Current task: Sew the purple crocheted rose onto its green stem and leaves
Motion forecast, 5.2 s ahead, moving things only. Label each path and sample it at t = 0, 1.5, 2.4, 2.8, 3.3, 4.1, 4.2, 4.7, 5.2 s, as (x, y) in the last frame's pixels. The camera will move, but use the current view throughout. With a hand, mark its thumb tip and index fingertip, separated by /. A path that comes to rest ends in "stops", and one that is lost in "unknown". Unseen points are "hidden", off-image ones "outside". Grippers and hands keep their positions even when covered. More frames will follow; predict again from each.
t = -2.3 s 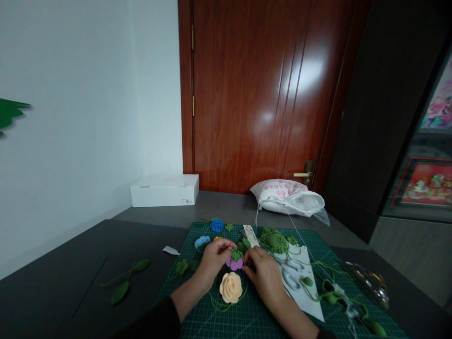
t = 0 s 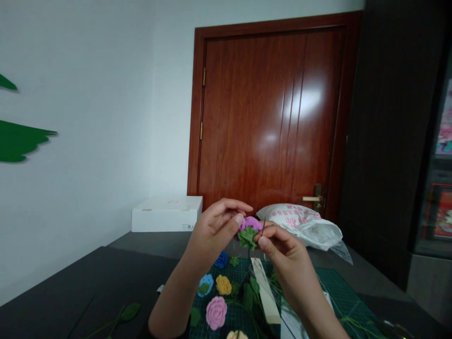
purple crocheted rose with green calyx and stem: (249, 230) (268, 216) (265, 219) (265, 218) (265, 219) (252, 218) (247, 216) (250, 221) (248, 224)
metal needle with green yarn: (263, 230) (290, 223) (284, 225) (282, 224) (281, 224) (324, 212) (339, 214) (310, 212) (270, 236)
left hand: (243, 219)/(249, 213) (262, 231)/(254, 218) (251, 220)/(253, 228) (257, 229)/(257, 234) (253, 226)/(261, 220) (255, 219)/(249, 220) (251, 216)/(245, 218) (252, 221)/(245, 221) (247, 218)/(248, 220)
right hand: (256, 238)/(258, 243) (273, 234)/(270, 226) (270, 237)/(270, 228) (269, 235)/(267, 225) (268, 234)/(265, 228) (309, 225)/(306, 236) (313, 227)/(315, 237) (308, 229)/(306, 237) (288, 249)/(284, 252)

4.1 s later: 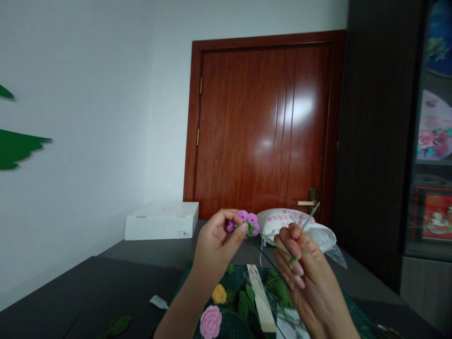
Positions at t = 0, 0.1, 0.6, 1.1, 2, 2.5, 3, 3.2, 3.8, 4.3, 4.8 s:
purple crocheted rose with green calyx and stem: (244, 224) (240, 222) (242, 227) (240, 230) (246, 230) (246, 240) (252, 257) (252, 258) (258, 273) (257, 272) (254, 246)
metal needle with green yarn: (309, 218) (322, 218) (298, 217) (261, 241) (261, 240) (266, 242) (268, 249) (267, 251) (270, 254) (269, 256) hidden
left hand: (247, 225)/(242, 226) (244, 222)/(238, 224) (245, 227)/(238, 227) (239, 224)/(241, 226) (245, 230)/(245, 227) (244, 242)/(251, 237) (250, 253)/(258, 252) (251, 251)/(258, 251) (257, 264)/(262, 265) (257, 264)/(263, 265) (259, 240)/(256, 232)
right hand: (296, 230)/(294, 240) (300, 231)/(302, 241) (295, 234)/(294, 242) (278, 254)/(274, 256) (276, 254)/(272, 261) (287, 251)/(276, 246) (282, 243)/(273, 253) (282, 244)/(274, 255) (273, 245)/(272, 263) (271, 248)/(269, 265) (275, 248)/(258, 235)

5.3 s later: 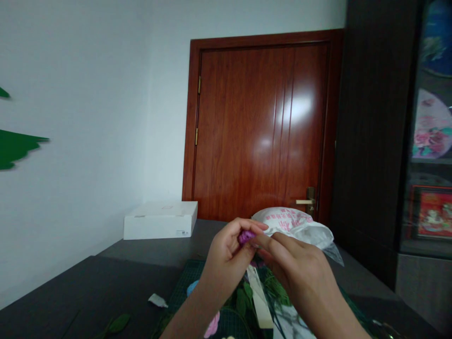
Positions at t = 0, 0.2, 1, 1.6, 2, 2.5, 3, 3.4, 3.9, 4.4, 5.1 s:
purple crocheted rose with green calyx and stem: (248, 239) (250, 237) (257, 251) (258, 253) (258, 252) (264, 259) (269, 270) (259, 246) (254, 235) (255, 236) (247, 229)
metal needle with green yarn: hidden hidden hidden hidden (266, 242) (308, 230) (350, 221) (294, 227) (266, 232) (274, 231) (263, 241)
left hand: (259, 244)/(261, 238) (258, 244)/(262, 232) (267, 255)/(260, 242) (271, 253)/(260, 241) (270, 254)/(263, 243) (270, 261)/(265, 248) (272, 270)/(269, 258) (260, 240)/(249, 231) (256, 234)/(244, 227) (257, 236)/(245, 229) (246, 229)/(235, 225)
right hand: (266, 250)/(254, 241) (265, 244)/(258, 240) (260, 245)/(263, 255) (262, 244)/(264, 252) (271, 238)/(271, 250) (307, 221)/(297, 252) (348, 212)/(343, 232) (287, 236)/(291, 243) (266, 246)/(265, 244) (269, 243)/(270, 249) (283, 252)/(275, 251)

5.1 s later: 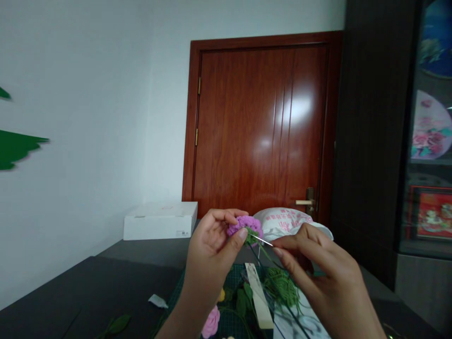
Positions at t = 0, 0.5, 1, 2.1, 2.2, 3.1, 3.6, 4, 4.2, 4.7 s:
left hand: (245, 229)/(235, 225) (242, 227)/(232, 224) (241, 226)/(231, 225) (241, 227)/(232, 225) (240, 227)/(232, 225) (248, 230)/(234, 225) (249, 234)/(241, 222) (246, 233)/(238, 223) (247, 234)/(240, 225) (249, 238)/(245, 227)
right hand: (282, 251)/(275, 251) (279, 252)/(271, 252) (274, 253)/(267, 256) (275, 253)/(269, 260) (276, 254)/(270, 262) (278, 246)/(268, 250) (274, 256)/(268, 263) (274, 257)/(269, 267) (277, 261)/(269, 267) (275, 251)/(265, 254)

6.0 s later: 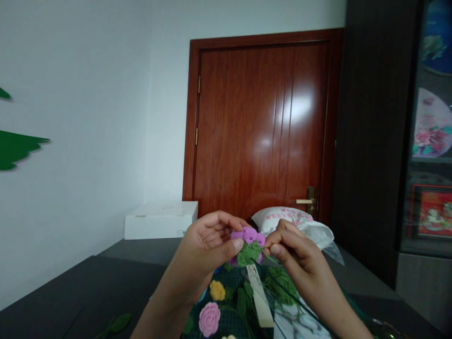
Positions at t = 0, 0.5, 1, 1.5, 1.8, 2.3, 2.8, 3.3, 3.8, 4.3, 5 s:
purple crocheted rose with green calyx and stem: (249, 246) (251, 241) (250, 243) (257, 258) (264, 272) (272, 284) (274, 290) (260, 260) (255, 258) (249, 232) (247, 232)
metal needle with green yarn: (261, 248) (238, 235) (241, 233) (257, 245) (263, 254) (301, 223) (328, 214) (297, 219) (309, 217) (284, 224) (262, 242)
left hand: (246, 243)/(240, 232) (251, 242)/(241, 223) (254, 247)/(241, 224) (261, 263)/(258, 243) (263, 278)/(267, 254) (272, 290)/(274, 263) (271, 292)/(279, 279) (273, 260)/(271, 241) (265, 251)/(265, 251) (248, 227)/(245, 222) (245, 233)/(245, 224)
right hand: (270, 241)/(266, 257) (265, 247)/(266, 243) (263, 248)/(258, 245) (261, 244)/(263, 254) (270, 234)/(271, 249) (301, 218)/(295, 234) (315, 216)/(315, 237) (287, 221)/(279, 231) (295, 220)/(284, 229) (280, 238)/(270, 240) (270, 248)/(264, 252)

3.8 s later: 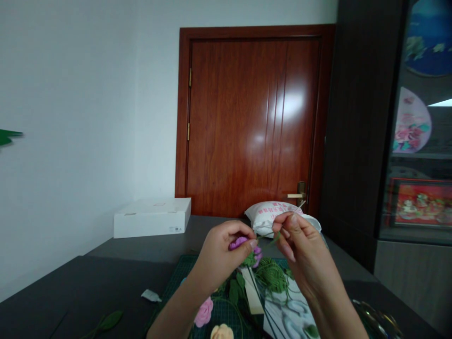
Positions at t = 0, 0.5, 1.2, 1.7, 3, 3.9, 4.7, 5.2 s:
purple crocheted rose with green calyx and stem: (246, 250) (241, 226) (239, 226) (239, 226) (243, 229) (239, 229) (236, 220) (236, 220)
metal needle with green yarn: (298, 209) (274, 217) (253, 235) (254, 234) (253, 240) (264, 225) (247, 232) (246, 230)
left hand: (256, 243)/(256, 243) (240, 221)/(237, 216) (237, 227)/(237, 218) (239, 226)/(239, 218) (240, 232)/(240, 222) (235, 231)/(248, 229) (233, 226)/(235, 220) (233, 226)/(236, 220)
right hand: (285, 213)/(275, 221) (271, 230)/(261, 233) (262, 241)/(256, 245) (263, 240)/(256, 244) (263, 244)/(259, 253) (276, 239)/(270, 242) (259, 250)/(253, 247) (258, 247)/(253, 245)

